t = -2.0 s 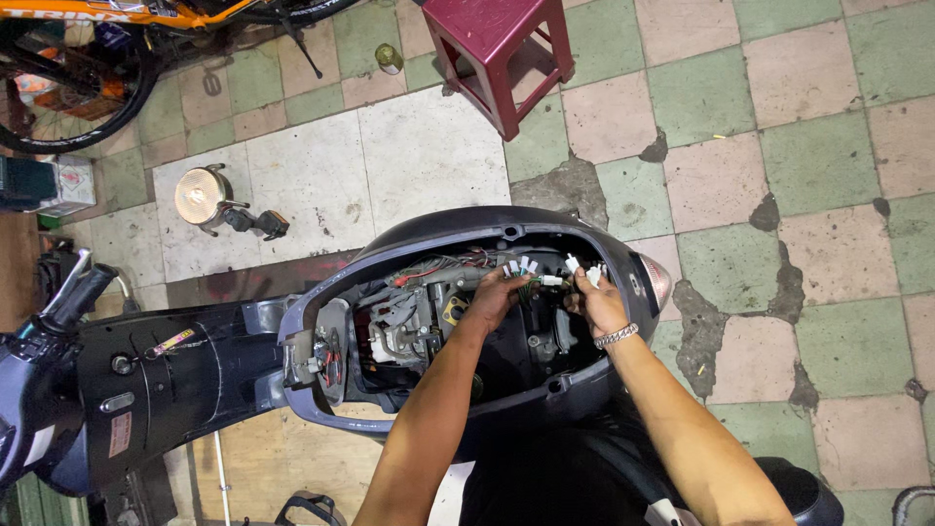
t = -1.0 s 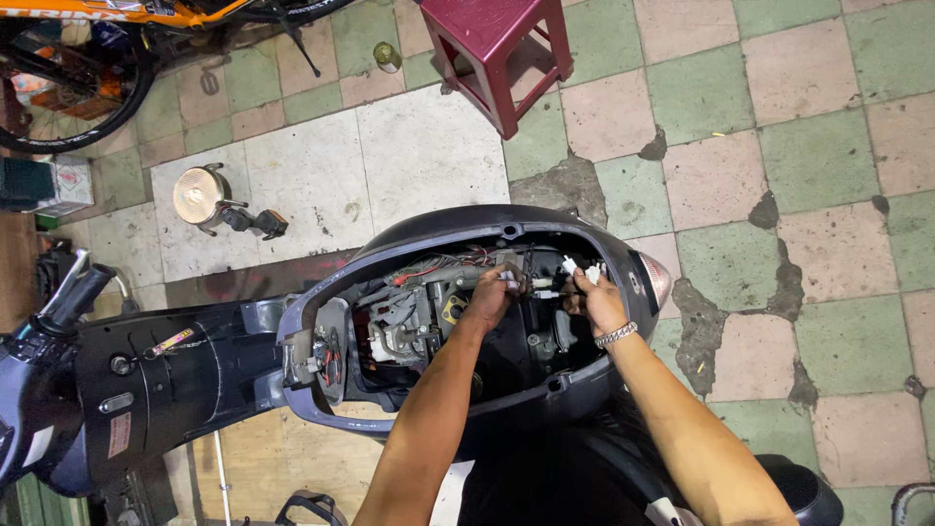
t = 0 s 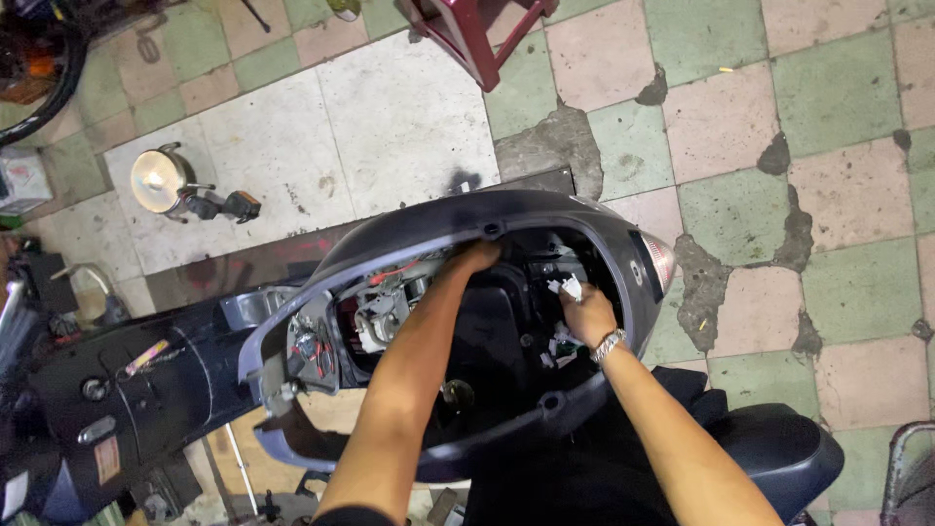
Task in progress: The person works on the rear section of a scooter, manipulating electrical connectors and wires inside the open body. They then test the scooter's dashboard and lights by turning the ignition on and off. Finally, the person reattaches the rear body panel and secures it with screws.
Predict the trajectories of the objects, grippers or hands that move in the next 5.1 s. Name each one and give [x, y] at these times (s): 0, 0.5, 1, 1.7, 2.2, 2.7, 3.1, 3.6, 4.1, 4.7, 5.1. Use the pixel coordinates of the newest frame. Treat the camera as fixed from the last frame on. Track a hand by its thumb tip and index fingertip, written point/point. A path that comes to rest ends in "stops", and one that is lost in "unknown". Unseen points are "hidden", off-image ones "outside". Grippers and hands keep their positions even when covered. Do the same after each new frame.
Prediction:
wiring harness with green wires and white connectors: [560, 348] [560, 348] [560, 348] [560, 348] [560, 348] [560, 348] [569, 354] [560, 343] [563, 346] [518, 287] [521, 292]
black wire bundle with white plugs: [567, 288] [569, 289] [568, 290] [575, 282] [578, 279] [584, 275] [584, 273] [583, 274] [582, 272] [576, 279] [567, 283]
left hand: [508, 242]/[498, 229] [502, 215]/[491, 204] [498, 212]/[488, 204] [442, 231]/[454, 232] [447, 341]/[447, 320] [479, 351]/[479, 297] [562, 381]/[573, 352] [556, 367]/[552, 344] [565, 373]/[572, 350] [516, 296]/[518, 287] [519, 305]/[518, 299]
right hand: [563, 293]/[566, 291] [563, 292]/[564, 295] [562, 293]/[564, 296] [568, 285]/[564, 288] [570, 279]/[566, 288] [579, 275]/[576, 283] [580, 275]/[574, 277] [578, 276]/[572, 281] [578, 274]/[572, 284] [567, 284]/[555, 282] [552, 293]/[547, 297]

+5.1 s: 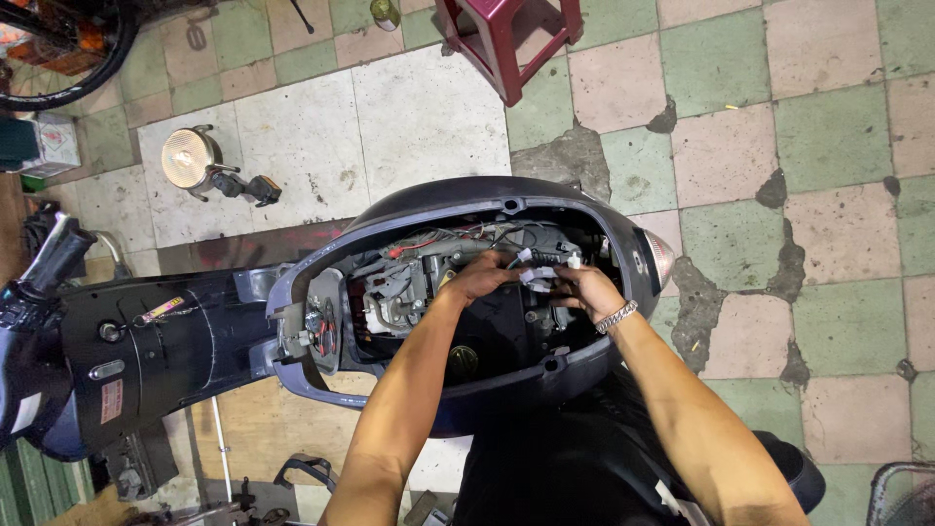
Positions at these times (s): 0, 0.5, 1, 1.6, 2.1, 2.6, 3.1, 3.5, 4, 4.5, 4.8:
wiring harness with green wires and white connectors: [529, 269] [532, 268] [540, 268] [552, 274] [528, 257] [521, 252] [517, 250] [517, 250] [516, 265] [519, 295] [515, 298]
black wire bundle with white plugs: [573, 262] [572, 265] [573, 267] [580, 271] [568, 265] [571, 271] [572, 262] [577, 259] [594, 250] [595, 249] [572, 271]
left hand: [527, 274]/[527, 272] [532, 272]/[531, 274] [544, 277]/[540, 276] [551, 281]/[547, 271] [526, 259]/[525, 255] [508, 262]/[514, 253] [501, 268]/[509, 256] [499, 272]/[508, 257] [495, 282]/[505, 268] [488, 303]/[497, 294] [478, 309]/[493, 299]
right hand: [559, 269]/[553, 274] [559, 270]/[554, 272] [563, 274]/[555, 272] [565, 270]/[558, 271] [605, 236]/[557, 262] [583, 293]/[572, 276] [567, 266]/[575, 275] [568, 265]/[570, 273] [586, 259]/[598, 252] [592, 255]/[595, 261] [576, 279]/[585, 276]

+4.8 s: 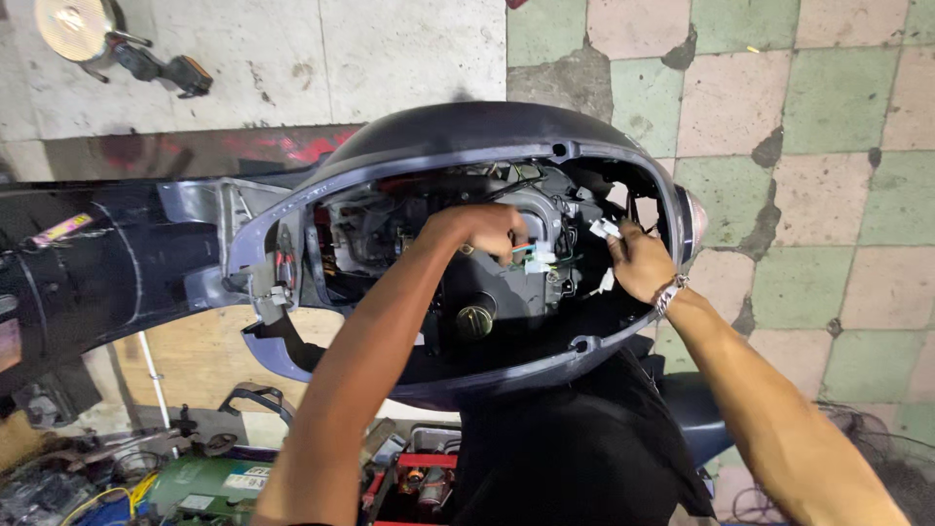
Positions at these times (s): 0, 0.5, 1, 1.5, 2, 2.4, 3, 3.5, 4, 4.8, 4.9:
wiring harness with green wires and white connectors: [539, 256] [561, 301] [557, 310] [546, 250] [568, 226] [575, 225] [587, 224] [581, 221] [583, 233] [583, 217] [586, 218]
black wire bundle with white plugs: [606, 229] [625, 183] [629, 178] [629, 187] [619, 199] [617, 203] [617, 204] [612, 212] [609, 221] [613, 215] [614, 215]
left hand: [502, 268]/[516, 256] [519, 311]/[533, 309] [514, 333]/[530, 329] [530, 258]/[525, 245] [559, 229]/[549, 224] [552, 210]/[562, 204] [564, 249]/[576, 204] [582, 241]/[572, 219] [575, 246]/[572, 236] [583, 223]/[579, 217] [587, 217]/[582, 210]
right hand: [610, 240]/[619, 236] [621, 191]/[636, 203] [626, 185]/[638, 201] [627, 194]/[626, 209] [623, 209]/[611, 216] [617, 207]/[604, 222] [613, 205]/[606, 215] [608, 218]/[600, 213] [601, 236]/[595, 222] [605, 228]/[601, 219] [605, 225]/[601, 216]

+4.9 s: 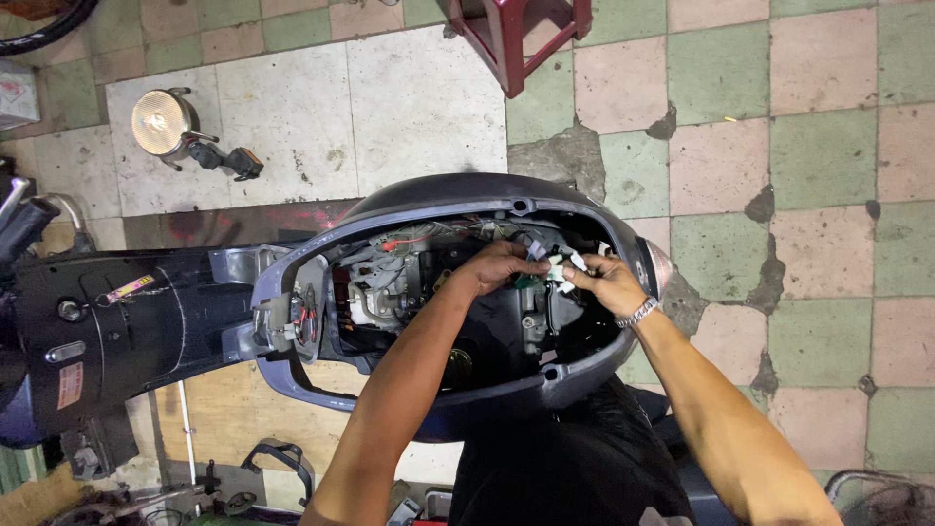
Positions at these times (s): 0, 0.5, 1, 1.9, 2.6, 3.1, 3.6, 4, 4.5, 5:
left hand: [546, 266]/[547, 262] [550, 270]/[540, 267] [544, 271]/[541, 266] [566, 282]/[564, 263] [547, 249]/[542, 252] [525, 250]/[536, 244] [539, 255]/[541, 249] [546, 259]/[544, 250] stops
right hand: [565, 274]/[565, 266] [568, 273]/[566, 273] [565, 279]/[565, 277] [573, 261]/[565, 271] [569, 269]/[563, 269] [572, 260]/[572, 275] [575, 258]/[568, 265] [574, 253]/[566, 268] [572, 255]/[567, 270] [564, 266]/[561, 268]

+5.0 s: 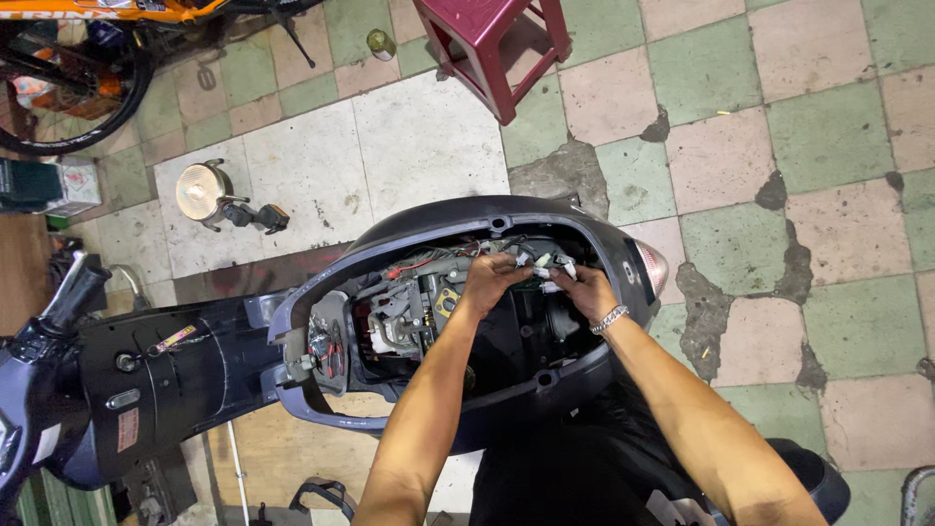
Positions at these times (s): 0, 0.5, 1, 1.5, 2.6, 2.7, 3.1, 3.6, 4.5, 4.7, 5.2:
wiring harness with green wires and white connectors: [536, 267] [538, 273] [525, 283] [538, 282] [534, 278] [535, 277] [538, 285] [540, 301] stops
black wire bundle with white plugs: [564, 267] [565, 273] [560, 267] [563, 279] [552, 271] [552, 271] [552, 273] [553, 283] stops
left hand: [529, 272]/[527, 264] [535, 283]/[531, 272] [538, 282]/[532, 269] [557, 282]/[553, 274] [530, 283]/[529, 267] [530, 283]/[530, 269] [540, 288]/[539, 280] [547, 304]/[542, 294] [539, 297]/[538, 292] [542, 302]/[540, 299] [545, 306]/[543, 301]
right hand: [553, 274]/[552, 277] [552, 278]/[550, 281] [564, 269]/[549, 267] [574, 251]/[544, 264] [562, 269]/[553, 266] [561, 269]/[553, 266] [557, 273]/[553, 266] [558, 277]/[551, 275] stops

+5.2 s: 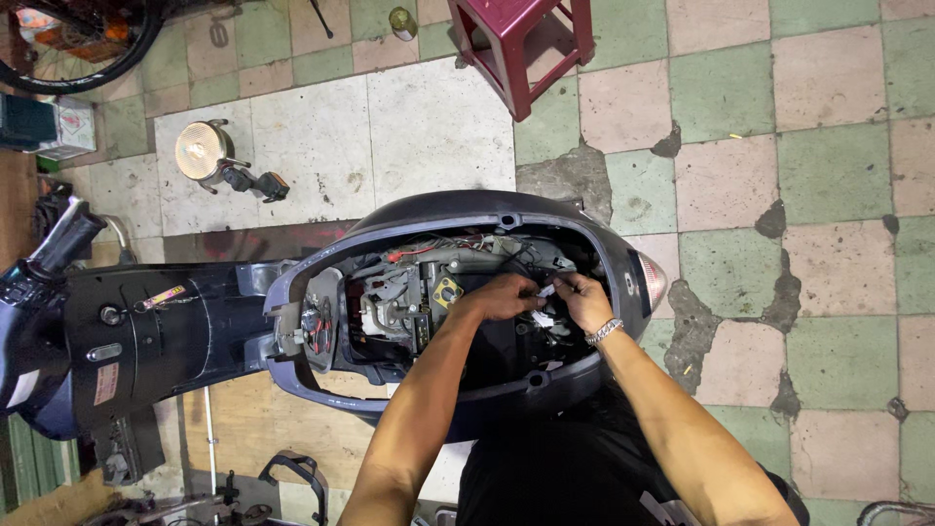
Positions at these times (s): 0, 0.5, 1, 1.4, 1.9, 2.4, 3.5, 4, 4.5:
black wire bundle with white plugs: [551, 289] [552, 289] [549, 288] [546, 291] [551, 285] [551, 273] [557, 251] [541, 262] [546, 274]
left hand: [543, 306]/[541, 301] [546, 307]/[543, 300] [537, 304]/[535, 297] [537, 305]/[536, 297] [540, 294]/[535, 286] [521, 276]/[518, 260] [531, 261]/[528, 249] [525, 271]/[530, 257] [537, 267]/[528, 262]
right hand: [555, 283]/[552, 281] [558, 284]/[550, 282] [551, 285]/[546, 284] [547, 287]/[542, 285] [550, 284]/[547, 289] [552, 283]/[565, 269] [555, 250]/[557, 250] [537, 265]/[543, 289] [546, 296]/[547, 285]

